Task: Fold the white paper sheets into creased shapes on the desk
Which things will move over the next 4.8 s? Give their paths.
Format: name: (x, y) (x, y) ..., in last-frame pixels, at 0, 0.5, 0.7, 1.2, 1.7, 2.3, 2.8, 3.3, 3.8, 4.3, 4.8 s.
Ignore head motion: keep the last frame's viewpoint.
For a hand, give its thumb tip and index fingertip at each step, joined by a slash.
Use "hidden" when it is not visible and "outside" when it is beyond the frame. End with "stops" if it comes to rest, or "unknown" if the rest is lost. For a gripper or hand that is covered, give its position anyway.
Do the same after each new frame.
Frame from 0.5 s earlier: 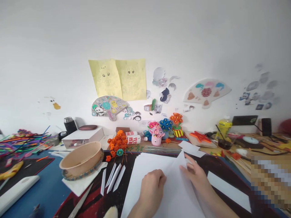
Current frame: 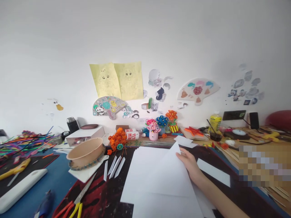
folded white paper sheet: (169, 187) (169, 185) (166, 173) (162, 164) (168, 162) (169, 157) (152, 142) (160, 128) (168, 141) (170, 175) (171, 177)
right hand: (175, 154)/(175, 150) (175, 148)/(175, 144) (171, 137)/(171, 134) (163, 130)/(163, 133) (180, 123)/(181, 124) (188, 121)/(187, 123) (174, 133)/(168, 120) (165, 133)/(163, 130) (172, 135)/(171, 138) (176, 168)/(175, 170) (178, 169)/(180, 172)

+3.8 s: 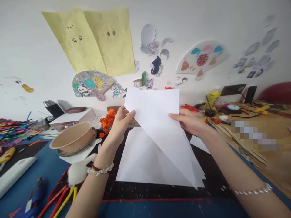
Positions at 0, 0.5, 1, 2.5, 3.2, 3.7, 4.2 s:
folded white paper sheet: (163, 124) (164, 155) (164, 157) (175, 157) (170, 150) stops
left hand: (137, 113)/(134, 109) (140, 139)/(138, 140) (137, 142)/(135, 139) (159, 158)/(164, 151) (154, 141)/(158, 140) (156, 156)/(162, 149) (154, 152)/(160, 146)
right hand: (168, 116)/(166, 120) (170, 149)/(168, 149) (171, 148)/(172, 151) (179, 132)/(174, 129) (160, 160)/(152, 159) (174, 144)/(167, 145) (179, 134)/(176, 135)

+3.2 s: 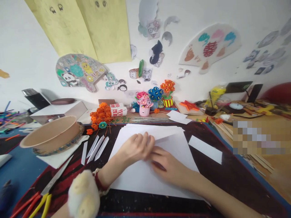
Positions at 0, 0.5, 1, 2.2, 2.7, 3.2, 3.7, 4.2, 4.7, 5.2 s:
folded white paper sheet: (166, 154) (166, 156) (167, 156) (160, 158) (163, 158) (159, 162) (156, 160) (156, 160) (155, 159) (161, 162)
left hand: (148, 143)/(152, 141) (149, 161)/(156, 153) (147, 155)/(154, 148) (129, 139)/(134, 133) (142, 158)/(147, 151) (143, 153)/(144, 145) (138, 149)/(138, 139) (138, 150)/(137, 140) (135, 146)/(136, 138) (135, 147)/(133, 143)
right hand: (154, 165)/(144, 164) (171, 149)/(163, 150) (178, 135)/(174, 136) (173, 163)/(188, 176) (175, 147)/(184, 155) (148, 151)/(143, 137) (149, 154)/(144, 140) (153, 152)/(150, 138) (153, 154)/(151, 138) (156, 141)/(154, 140)

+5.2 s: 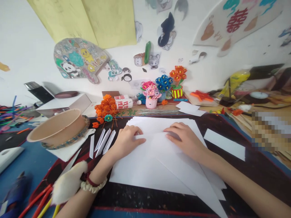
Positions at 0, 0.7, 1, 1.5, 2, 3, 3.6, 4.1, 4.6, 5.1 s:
folded white paper sheet: (173, 156) (175, 163) (173, 159) (168, 160) (168, 161) (170, 161) (162, 160) (160, 161) (159, 163) (158, 161)
left hand: (143, 140)/(142, 136) (145, 141)/(145, 139) (142, 138)/(143, 136) (158, 152)/(157, 137) (167, 162)/(164, 141) (176, 159)/(173, 142) (148, 146)/(147, 135) (147, 149)/(144, 138) (145, 152)/(144, 140) (132, 145)/(135, 146)
right hand: (167, 135)/(164, 133) (173, 139)/(171, 140) (173, 139)/(170, 133) (169, 146)/(165, 135) (177, 163)/(169, 156) (185, 177)/(173, 167) (179, 152)/(168, 137) (171, 151)/(162, 138) (176, 153)/(163, 139) (177, 154)/(162, 138)

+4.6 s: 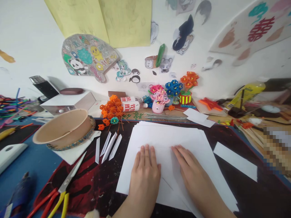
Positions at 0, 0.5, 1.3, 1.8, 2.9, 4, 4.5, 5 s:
folded white paper sheet: (168, 174) (168, 172) (170, 174) (172, 177) (175, 179) (176, 180) (174, 180) (181, 175)
left hand: (154, 161)/(152, 148) (141, 153)/(143, 154) (145, 160)/(149, 150) (155, 166)/(159, 153) (161, 169)/(169, 156) (164, 170)/(168, 155) (145, 166)/(146, 153) (152, 162)/(152, 154)
right hand: (186, 165)/(172, 149) (186, 166)/(172, 148) (190, 163)/(174, 148) (182, 166)/(166, 149) (185, 164)/(177, 150) (190, 167)/(176, 152) (194, 170)/(183, 155) (182, 157)/(183, 154)

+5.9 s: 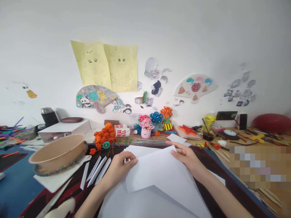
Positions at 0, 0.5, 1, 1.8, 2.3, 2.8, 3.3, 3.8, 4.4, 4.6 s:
folded white paper sheet: (164, 179) (164, 177) (160, 181) (164, 194) (164, 192) (165, 192) (165, 192) (166, 194) (161, 196) (158, 196)
left hand: (139, 159)/(137, 165) (140, 160)/(138, 157) (136, 164)/(136, 164) (163, 202)/(163, 182) (168, 200)/(172, 190) (170, 200)/(174, 191) (169, 198)/(173, 191) (178, 194)/(175, 174) (162, 189)/(160, 171) (150, 190)/(149, 172)
right hand: (171, 151)/(166, 145) (171, 148)/(171, 157) (168, 152)/(171, 163) (192, 211)/(184, 210) (191, 209)/(182, 207) (189, 213)/(178, 197) (190, 210)/(175, 195) (191, 212)/(175, 196) (188, 216)/(175, 198) outside/(174, 198)

